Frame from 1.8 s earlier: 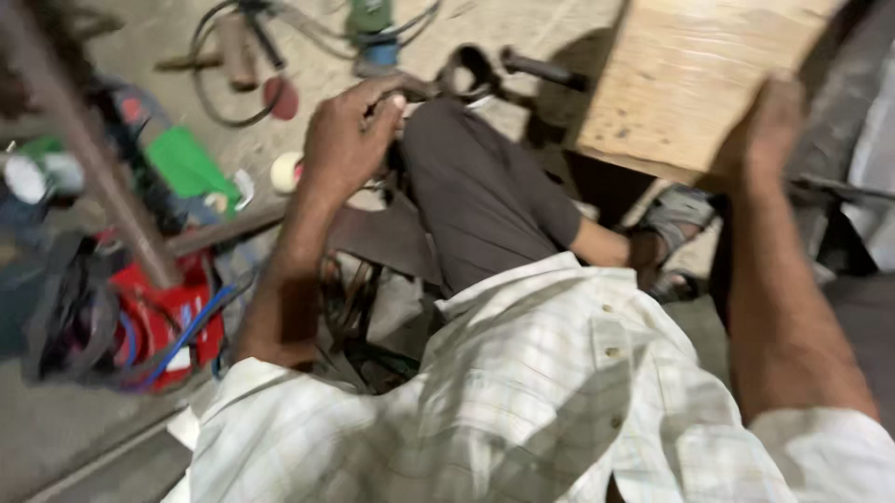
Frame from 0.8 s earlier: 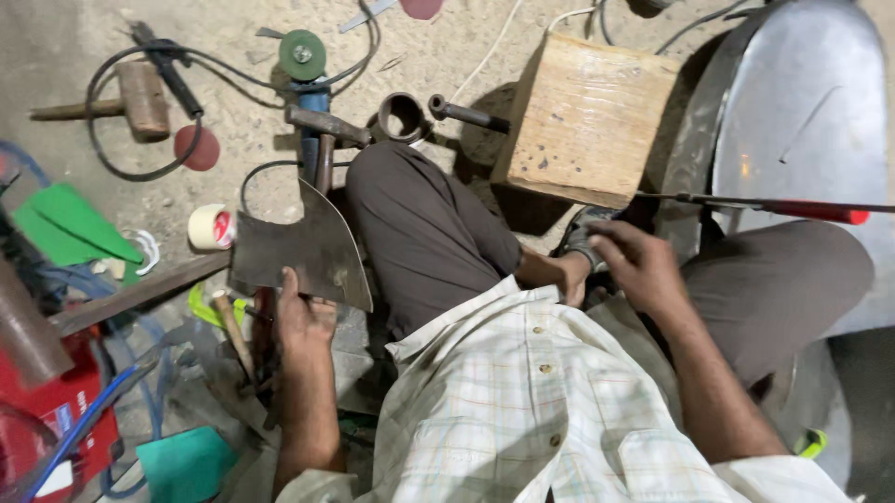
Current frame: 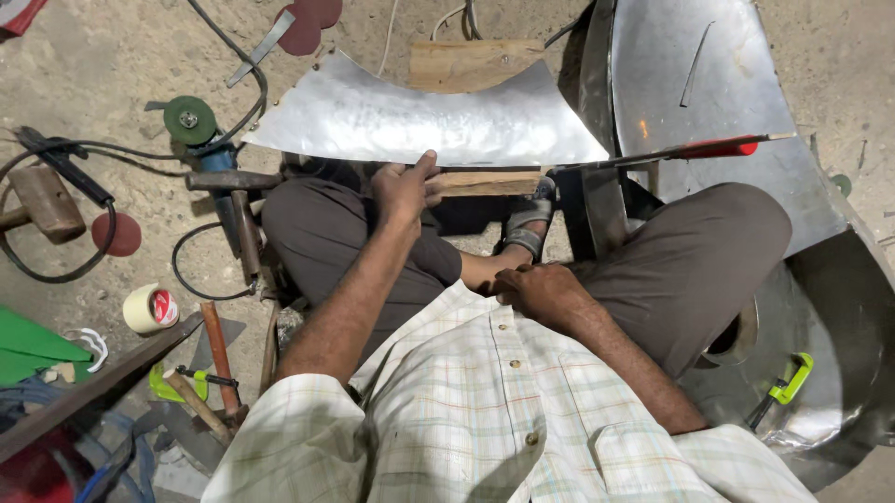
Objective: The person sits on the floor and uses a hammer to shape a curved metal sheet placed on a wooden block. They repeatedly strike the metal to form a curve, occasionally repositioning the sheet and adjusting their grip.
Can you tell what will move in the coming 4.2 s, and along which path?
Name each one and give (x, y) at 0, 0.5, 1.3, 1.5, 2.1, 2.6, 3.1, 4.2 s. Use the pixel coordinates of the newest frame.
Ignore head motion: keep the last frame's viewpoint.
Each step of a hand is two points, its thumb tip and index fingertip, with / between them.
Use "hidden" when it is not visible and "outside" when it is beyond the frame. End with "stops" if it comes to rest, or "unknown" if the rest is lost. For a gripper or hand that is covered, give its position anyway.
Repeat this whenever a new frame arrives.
curved metal sheet: (427, 123) (439, 130) (439, 130) (439, 130) (439, 130) (290, 118) (282, 136) (297, 125)
steel hammer with wooden handle: (234, 184) (232, 183) (213, 228) (147, 266) (542, 192) (817, 150) (520, 134) (538, 131)
left hand: (432, 154)/(431, 167) (237, 230)/(229, 231) (249, 276)/(251, 277) (234, 327)/(212, 310) (389, 190)/(391, 183) (255, 138)/(272, 146) (263, 159)/(283, 157) (267, 122)/(257, 116)
right hand: (501, 300)/(503, 280) (516, 296)/(509, 284) (459, 290)/(447, 276) (390, 304)/(375, 287) (523, 238)/(528, 228) (669, 205)/(637, 184) (515, 183)/(521, 173) (547, 169)/(544, 170)

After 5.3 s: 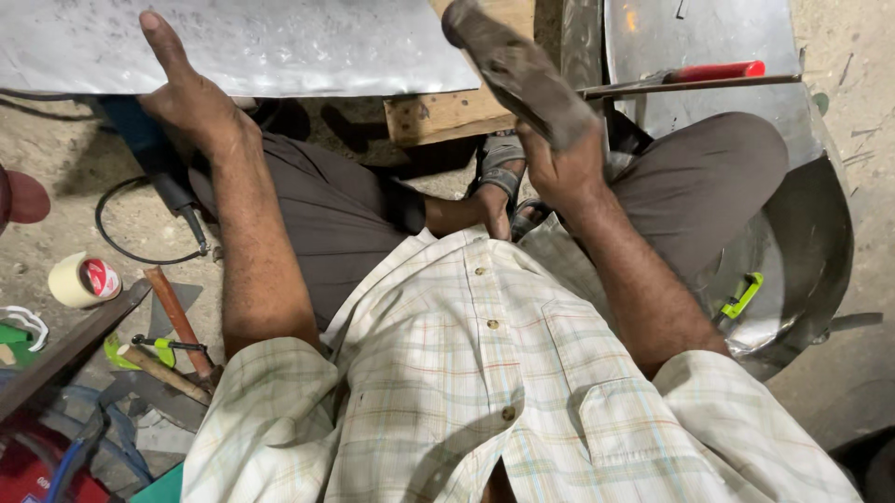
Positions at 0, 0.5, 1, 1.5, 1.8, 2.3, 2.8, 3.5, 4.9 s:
curved metal sheet: (231, 39) (244, 28) (259, 18) (274, 33) (260, 34) (273, 38) (342, 56) (307, 22) (296, 26)
steel hammer with wooden handle: (520, 75) (492, 56) (500, 30) (532, 12) (489, 51) (537, 13) (596, 37) outside outside
left hand: (160, 36)/(166, 44) (203, 28)/(174, 21) (320, 35)/(283, 16) (330, 45)/(318, 40) (327, 43)/(313, 66) (310, 31)/(302, 69) (303, 46)/(251, 35) (317, 32)/(269, 42) (305, 48)/(254, 57)
right hand: (513, 112)/(522, 114) (504, 107)/(522, 110) (526, 95)/(527, 98) (542, 88)/(543, 110) (515, 91)/(530, 103) (546, 80)/(546, 97) (564, 90)/(547, 88) (566, 65)/(548, 78) (550, 58)/(539, 81)

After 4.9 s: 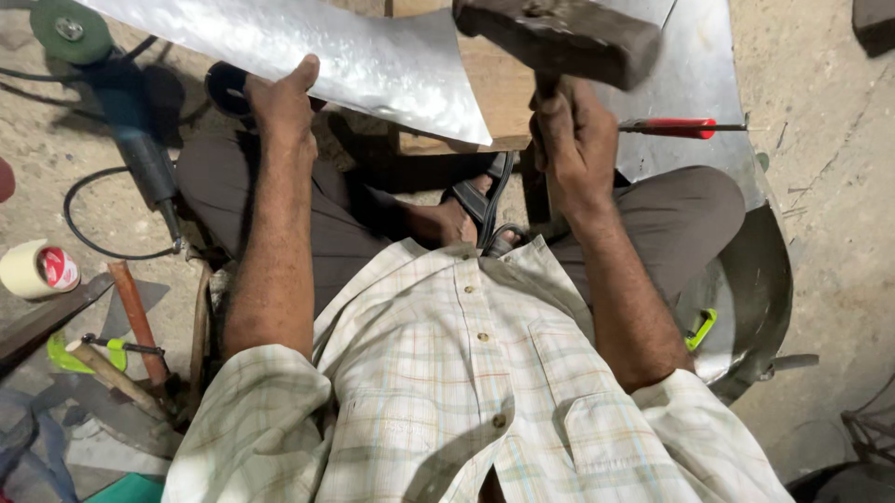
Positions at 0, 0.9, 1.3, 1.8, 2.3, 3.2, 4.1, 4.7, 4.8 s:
curved metal sheet: (315, 45) (351, 59) (360, 61) (369, 66) (366, 44) (345, 53) (394, 39) (401, 68) (395, 67)
steel hammer with wooden handle: (559, 35) (561, 71) (585, 28) (559, 68) (487, 73) (462, 53) (480, 4) (600, 43) (535, 62)
left hand: (314, 66)/(258, 68) (326, 62)/(307, 53) (329, 62)/(314, 54) (343, 63)/(312, 60) (361, 64)/(333, 71) (363, 66)/(345, 98) (371, 34)/(355, 33) (357, 43)/(330, 34) (355, 43)/(339, 44)
right hand: (553, 104)/(539, 123) (548, 124)/(532, 135) (557, 98)/(532, 101) (540, 108)/(522, 108) (490, 116)/(493, 108) (483, 80)/(499, 89) (503, 66)/(511, 84) (565, 101)/(547, 75) (515, 91)/(514, 93)

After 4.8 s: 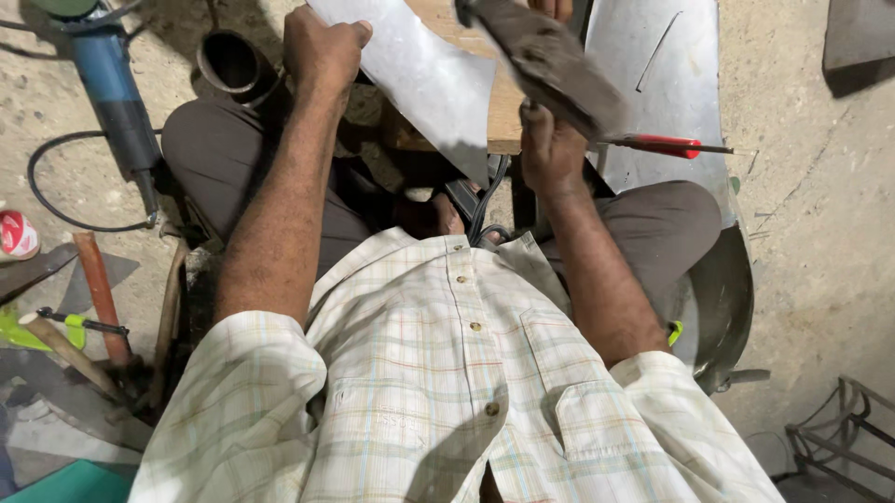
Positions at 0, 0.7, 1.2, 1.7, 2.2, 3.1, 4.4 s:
curved metal sheet: (399, 56) (382, 54) (380, 55) (387, 56) (372, 38) (336, 48) (352, 58)
steel hammer with wooden handle: (543, 63) (626, 21) (617, 67) (552, 72) (522, 67) (486, 71) (483, 79)
left hand: (360, 27)/(343, 27) (340, 22)/(323, 15) (332, 26)/(312, 10) (346, 32)/(329, 14) (332, 28)/(312, 9) (303, 39)/(275, 12) (342, 54)/(329, 44)
right hand: (522, 89)/(518, 93) (572, 76)/(554, 86) (576, 118)/(559, 106) (529, 112)/(527, 107) (515, 102)/(522, 107) (511, 110)/(511, 128) (511, 120)/(515, 136)

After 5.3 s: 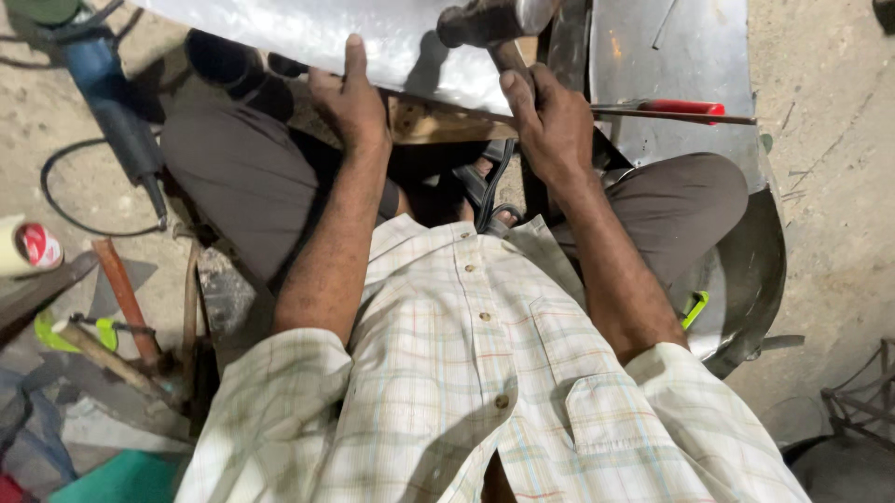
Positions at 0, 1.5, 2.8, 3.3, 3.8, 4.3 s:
curved metal sheet: (329, 31) (333, 34) (305, 8) stops
steel hammer with wooden handle: (496, 21) (604, 49) (486, 37) (490, 31) (492, 34) (488, 44)
left hand: (351, 47)/(348, 56) (343, 37)/(308, 55) (537, 392)/(553, 386) unknown
right hand: (512, 83)/(521, 97) (560, 102)/(550, 103) (491, 99)/(517, 98) (496, 93)/(517, 88) (495, 93)/(517, 91) (492, 103)/(512, 97)

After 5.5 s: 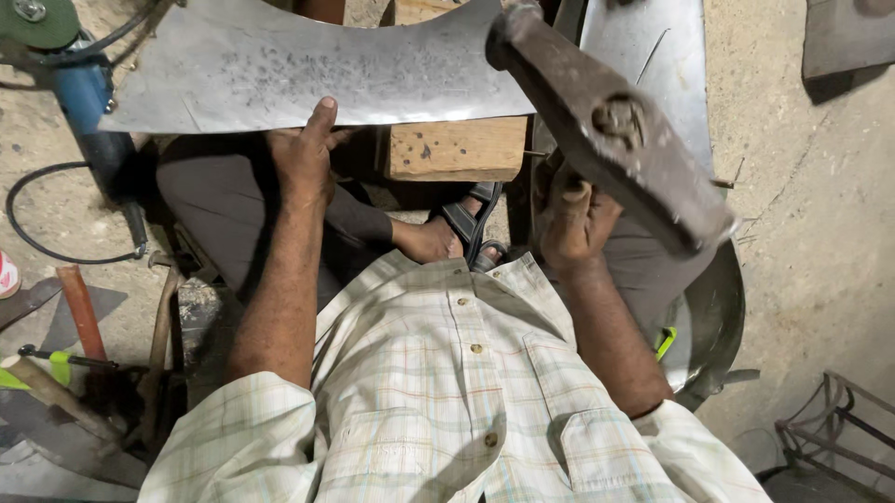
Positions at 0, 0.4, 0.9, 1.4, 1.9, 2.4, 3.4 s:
curved metal sheet: (308, 77) (282, 69) (274, 70) (271, 64) (301, 59) (320, 68) (278, 48)
steel hammer with wooden handle: (613, 129) (587, 90) (612, 115) (584, 124) (483, 105) (485, 105) (526, 66)
left hand: (331, 103)/(318, 92) (311, 95)/(303, 118) (301, 90)/(287, 78) (283, 78)/(245, 50) (290, 68)/(263, 44) (283, 61)/(252, 41) (248, 58)/(201, 20)
right hand: (564, 179)/(546, 153) (554, 163)/(536, 153) (554, 171)/(544, 156) (536, 162)/(528, 154) (505, 155)/(507, 136) (516, 151)/(522, 136) (530, 146)/(524, 145)

